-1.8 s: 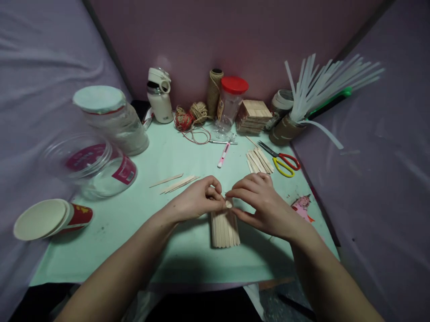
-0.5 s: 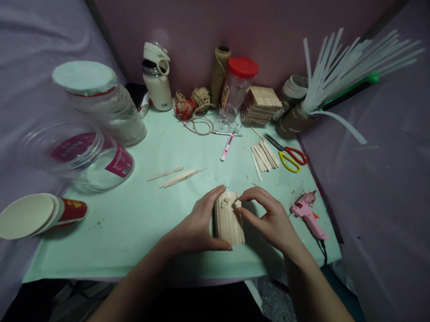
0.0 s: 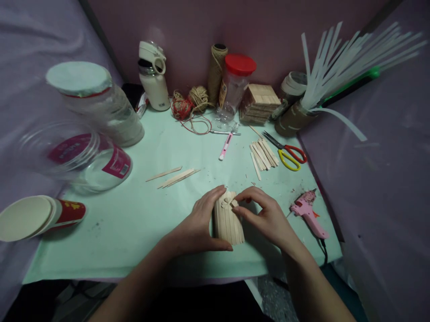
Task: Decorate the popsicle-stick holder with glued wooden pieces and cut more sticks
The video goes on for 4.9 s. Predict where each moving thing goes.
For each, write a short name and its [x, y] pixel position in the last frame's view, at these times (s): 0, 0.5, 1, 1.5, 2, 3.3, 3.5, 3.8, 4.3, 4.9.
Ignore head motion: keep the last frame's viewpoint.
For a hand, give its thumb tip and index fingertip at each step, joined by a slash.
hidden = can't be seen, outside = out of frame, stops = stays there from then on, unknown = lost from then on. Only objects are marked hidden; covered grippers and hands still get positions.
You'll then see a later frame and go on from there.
right hand: [238, 206]/[236, 203] [236, 207]/[234, 203] [236, 207]/[233, 202] [236, 206]/[233, 204] [240, 212]/[232, 205] [235, 212]/[230, 205] [235, 214]/[230, 205] [246, 215]/[240, 200] [241, 218]/[235, 203] [240, 219]/[235, 205]

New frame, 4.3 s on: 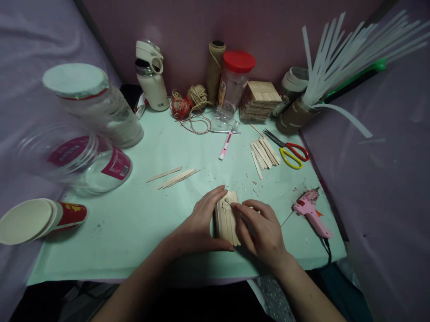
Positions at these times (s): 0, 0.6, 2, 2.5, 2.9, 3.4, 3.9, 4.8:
popsicle-stick holder: [228, 220] [227, 220] [231, 205] [231, 202] [230, 202] [228, 201] [227, 201] [222, 201]
rounded wooden petal piece: [230, 202] [230, 203] [238, 207] [239, 205] [239, 203] [236, 199] [230, 188] [226, 188]
right hand: [242, 219]/[235, 203] [241, 220]/[235, 205] [234, 219]/[251, 190] [233, 216]/[250, 188] [232, 215]/[248, 187] [231, 212]/[245, 186] [238, 209]/[244, 187] [232, 207]/[238, 187]

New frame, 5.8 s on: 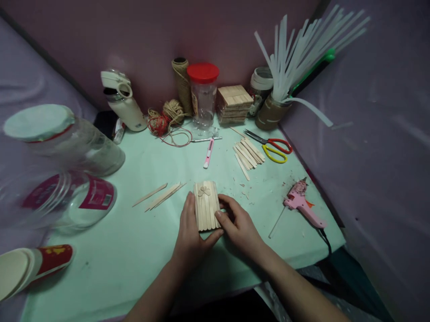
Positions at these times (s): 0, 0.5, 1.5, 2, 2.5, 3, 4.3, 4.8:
small wooden chip: hidden hidden hidden [278, 201] [276, 193] [233, 177] [221, 184] [220, 187]
left hand: [218, 225]/[194, 195] [215, 223]/[206, 199] [235, 219]/[241, 213] [245, 191]/[245, 195] [251, 188]/[253, 191] [222, 179]/[218, 178] [210, 184]/[210, 182] [216, 184]/[213, 183]
right hand: [217, 211]/[215, 196] [332, 177]/[355, 159] [251, 198]/[251, 202] [280, 201]/[277, 201] [279, 192]/[278, 190] [234, 175]/[233, 175] [224, 185]/[224, 183] [222, 187]/[223, 184]

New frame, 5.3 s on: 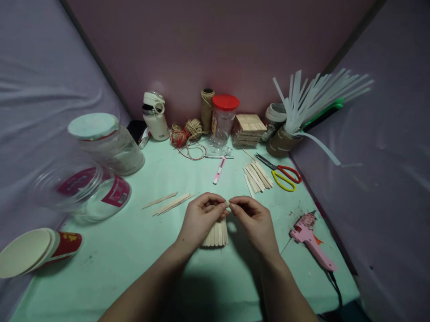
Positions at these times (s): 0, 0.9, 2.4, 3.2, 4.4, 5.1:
small wooden chip: [228, 205] [253, 196] [305, 200] [254, 193] stops
left hand: [229, 202]/[225, 202] [230, 201]/[229, 199] [251, 204]/[251, 208] [255, 196]/[251, 191] [257, 197]/[251, 193] [256, 198]/[245, 183]
right hand: [230, 204]/[230, 203] [255, 197]/[256, 194] [310, 198]/[313, 196] [255, 195]/[255, 193] [253, 196]/[253, 194] [254, 195]/[258, 190]

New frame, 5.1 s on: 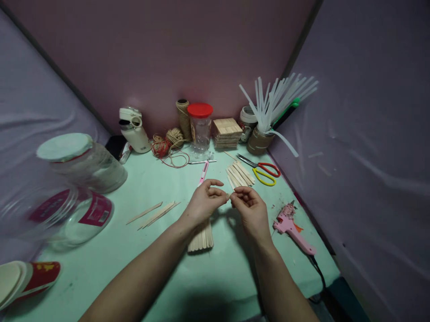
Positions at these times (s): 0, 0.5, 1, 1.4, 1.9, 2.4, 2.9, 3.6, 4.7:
left hand: [232, 197]/[223, 185] [233, 200]/[224, 187] [232, 201]/[229, 193] [234, 203]/[236, 206] [234, 196]/[232, 203] [238, 196]/[234, 203] [236, 196]/[234, 203] [233, 198]/[236, 201] [223, 198]/[226, 200]
right hand: [231, 195]/[235, 190] [233, 195]/[230, 196] [235, 194]/[236, 198] [234, 194]/[236, 199] [237, 191]/[232, 193] [235, 193]/[234, 197] [235, 193]/[234, 198] [235, 196]/[236, 196] [239, 193]/[239, 194]

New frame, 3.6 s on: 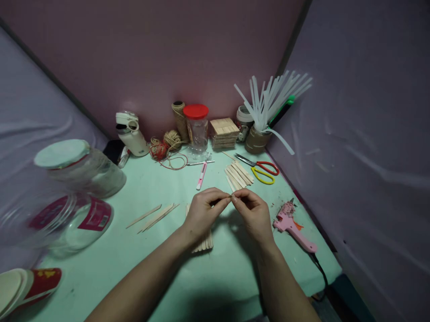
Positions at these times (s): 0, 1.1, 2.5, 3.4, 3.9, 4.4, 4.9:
small wooden chip: [231, 197] [237, 193] [242, 190] [233, 193] [227, 200] [226, 199] [223, 198]
small wooden chip: hidden hidden hidden [225, 188] [220, 196] stops
left hand: [231, 198]/[234, 201] [221, 199]/[224, 200] [227, 197]/[227, 201] [229, 187]/[226, 185] [222, 195]/[220, 194] [221, 197]/[219, 194] [221, 199]/[220, 196]
right hand: [232, 197]/[233, 197] [237, 193]/[237, 194] [243, 190]/[242, 191] [237, 196]/[236, 196] [227, 198]/[228, 201] [227, 197]/[227, 200] [229, 202]/[228, 201]

